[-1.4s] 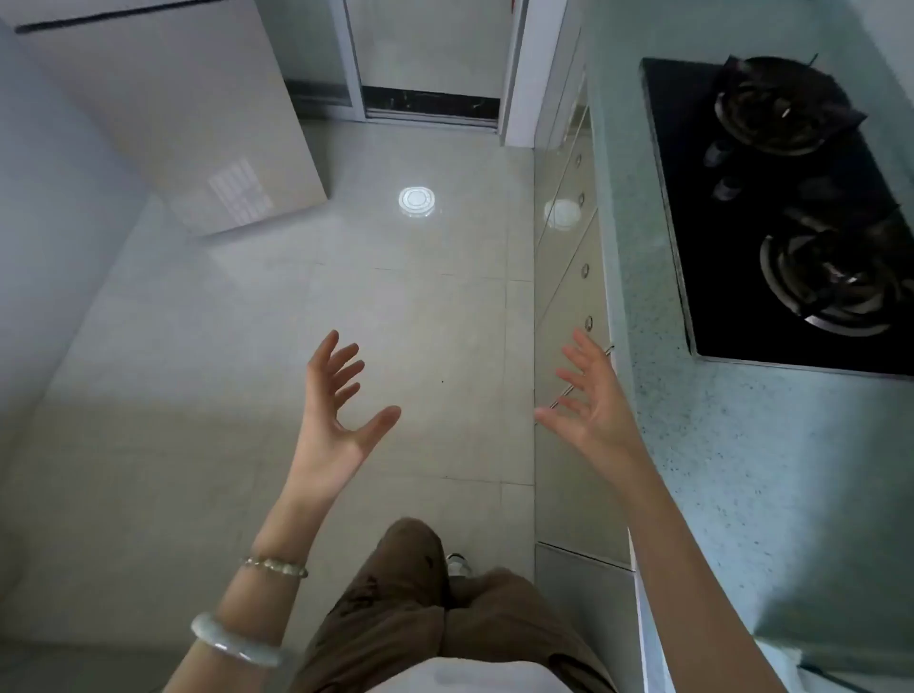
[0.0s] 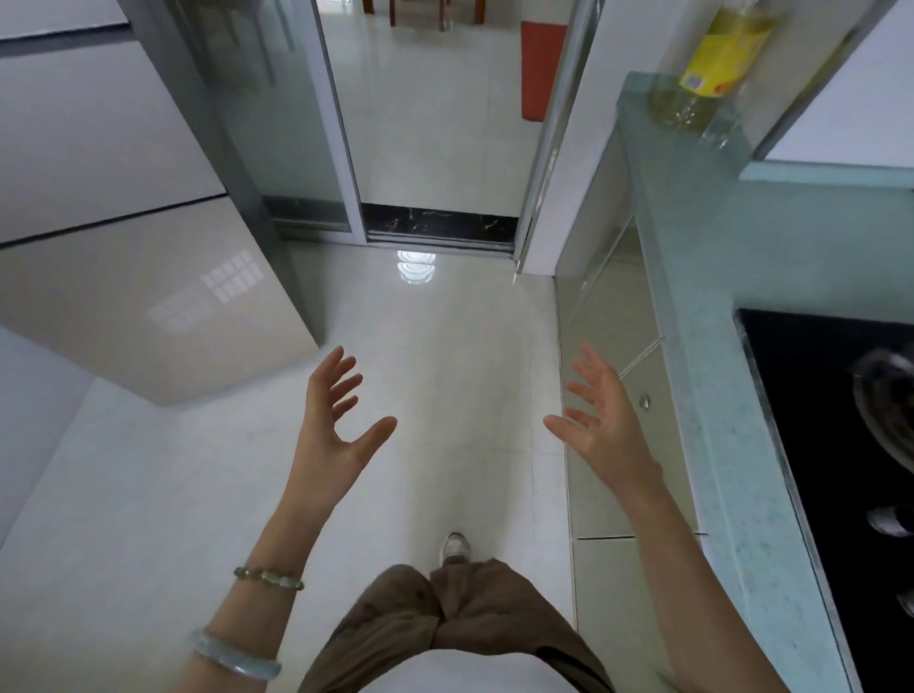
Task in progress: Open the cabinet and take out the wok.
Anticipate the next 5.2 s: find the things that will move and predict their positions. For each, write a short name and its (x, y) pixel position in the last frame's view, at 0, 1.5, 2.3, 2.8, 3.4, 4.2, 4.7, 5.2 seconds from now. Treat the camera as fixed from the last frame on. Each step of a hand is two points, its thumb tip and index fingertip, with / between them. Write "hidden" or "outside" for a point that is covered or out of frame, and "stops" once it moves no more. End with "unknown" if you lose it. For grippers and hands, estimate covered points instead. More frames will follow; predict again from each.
left hand: (397, 420)/(349, 349) (450, 70)/(449, 31) (530, 69)/(561, 41) (528, 70)/(561, 49) (552, 72)/(595, 62) (541, 154)/(577, 147) (539, 237)/(568, 224) (574, 204)/(592, 199)
right hand: (542, 418)/(578, 345) (513, 109)/(553, 84) (554, 116)/(601, 94) (537, 125)/(585, 119) (554, 126)/(604, 122) (539, 190)/(578, 186) (537, 268)/(565, 263) (551, 244)/(575, 231)

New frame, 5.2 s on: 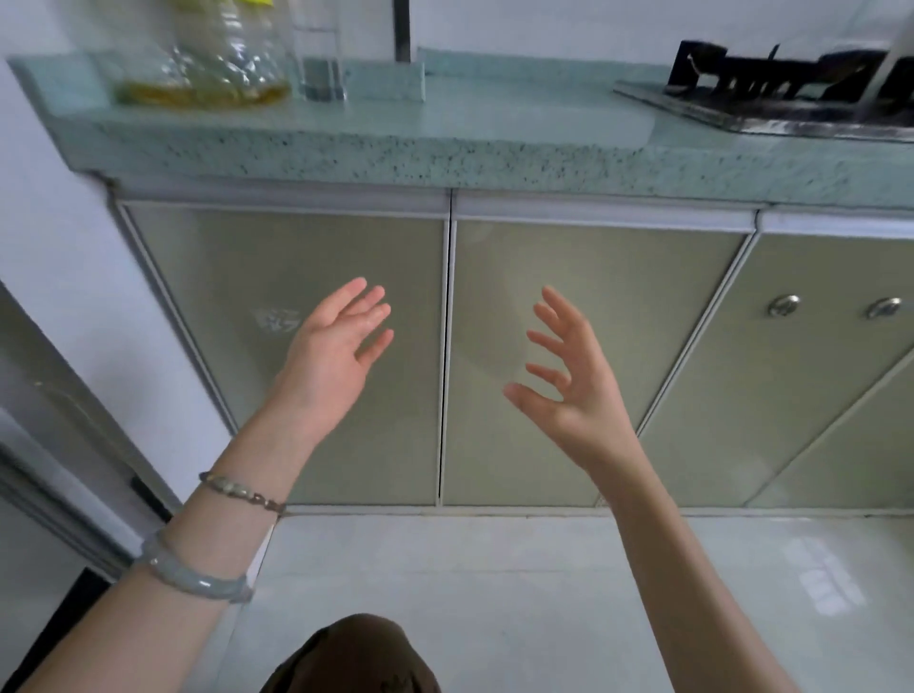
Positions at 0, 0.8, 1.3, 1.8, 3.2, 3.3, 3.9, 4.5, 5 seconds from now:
olive cabinet door: (307, 350) (311, 365) (309, 398) (180, 513) outside stops
olive cabinet door: (571, 357) (571, 357) (571, 357) (571, 357) (571, 357) (571, 357) (563, 378) (576, 432) (664, 489)
left hand: (378, 317)/(370, 283) (427, 212)/(435, 200) (392, 276)/(407, 237) outside/(42, 374) (274, 404)/(223, 346) (360, 394)/(318, 347) (472, 326)/(453, 310) (507, 425)/(494, 430) (728, 570)/(727, 554)
right hand: (504, 390)/(541, 296) (496, 267)/(515, 174) (511, 284)/(483, 210) (210, 345)/(55, 310) (359, 333)/(301, 286) (414, 327)/(366, 284) (463, 288)/(451, 258) (541, 391)/(503, 351) (848, 568)/(747, 497)

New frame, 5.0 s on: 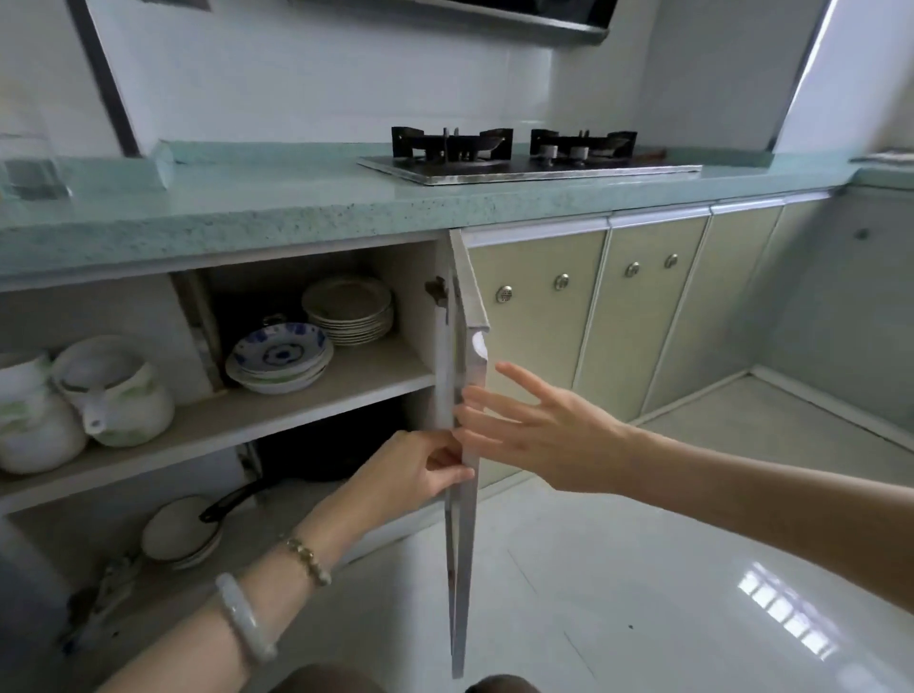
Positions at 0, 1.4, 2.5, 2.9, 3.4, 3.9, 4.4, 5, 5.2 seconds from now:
olive cabinet door: (464, 450) (434, 482) stops
black wok: (331, 446) (331, 446) (322, 442) (327, 443) (320, 450) (341, 483) (354, 502) (356, 536) (363, 548)
left hand: (475, 470)/(477, 462) (381, 464)/(372, 451) (226, 525)/(210, 513) (237, 511)/(227, 499) (333, 537)/(316, 535) (374, 588)/(377, 582) (297, 541)/(300, 552) (288, 591)/(286, 598) (294, 618)/(288, 622)
right hand: (529, 433)/(468, 414) (469, 467)/(452, 429) (321, 511)/(318, 509) (338, 503)/(334, 500) (338, 516)/(339, 523) (388, 563)/(392, 566) (436, 574)/(436, 576) (473, 603)/(477, 604) (499, 604)/(502, 605)

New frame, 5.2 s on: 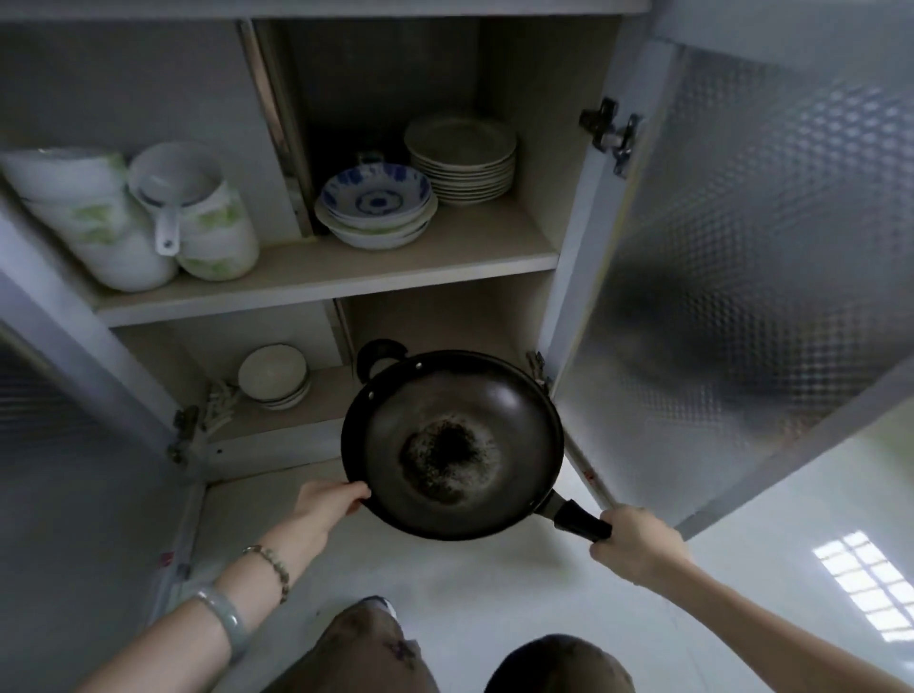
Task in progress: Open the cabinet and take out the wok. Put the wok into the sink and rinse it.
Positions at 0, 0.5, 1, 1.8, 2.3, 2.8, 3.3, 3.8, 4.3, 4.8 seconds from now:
black wok: (451, 444) (461, 412) (473, 328) hidden hidden hidden hidden outside outside outside
left hand: (370, 493)/(364, 495) (364, 465)/(356, 464) (317, 413)/(304, 418) unknown
right hand: (604, 546)/(608, 549) (644, 537)/(649, 542) (817, 559)/(835, 560) unknown

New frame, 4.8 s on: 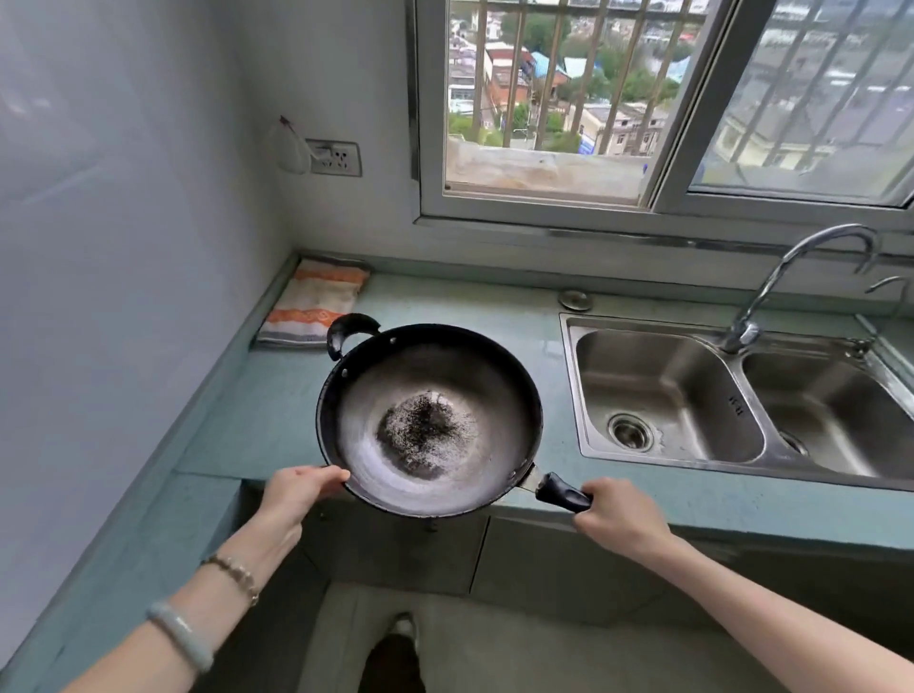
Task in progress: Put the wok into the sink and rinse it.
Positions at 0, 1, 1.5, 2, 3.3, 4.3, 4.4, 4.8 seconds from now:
black wok: (428, 421) (426, 372) (427, 368) (423, 368) (567, 384) (878, 442) (886, 438) (889, 414)
left hand: (347, 478)/(343, 475) (358, 405)/(349, 405) (358, 318)/(345, 320) (387, 291)/(367, 304) (495, 293)/(489, 297) (741, 347)/(735, 355) (748, 350)/(743, 361) (753, 356)/(757, 364)
right hand: (590, 516)/(594, 520) (527, 446)/(531, 447) (507, 430)/(526, 407) (504, 442)/(534, 424) (749, 492)/(741, 476) outside outside outside

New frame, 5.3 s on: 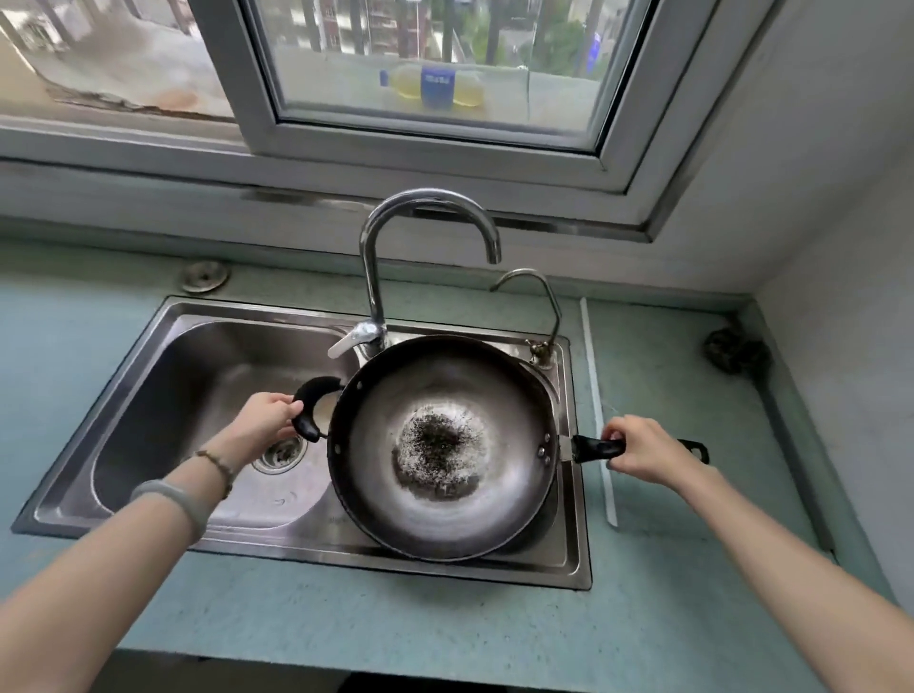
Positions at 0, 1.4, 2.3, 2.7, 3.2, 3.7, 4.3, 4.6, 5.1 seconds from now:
chrome gooseneck faucet spout: (421, 197) (421, 197) (413, 218) (401, 231) (403, 231) stops
left hand: (300, 407)/(300, 401) (328, 373)/(312, 371) (340, 356)/(340, 356) (339, 352)/(341, 354) (340, 351)/(340, 355) (345, 346)/(342, 351) (334, 370)/(319, 373) (333, 397)/(325, 421) (332, 417)/(334, 425)
right hand: (616, 462)/(605, 448) (544, 363)/(542, 351) (469, 276)/(477, 269) (439, 312)/(456, 310) (440, 309)/(451, 306) (439, 311)/(455, 311) (475, 344)/(476, 325) (591, 441)/(581, 411) (612, 448)/(596, 440)

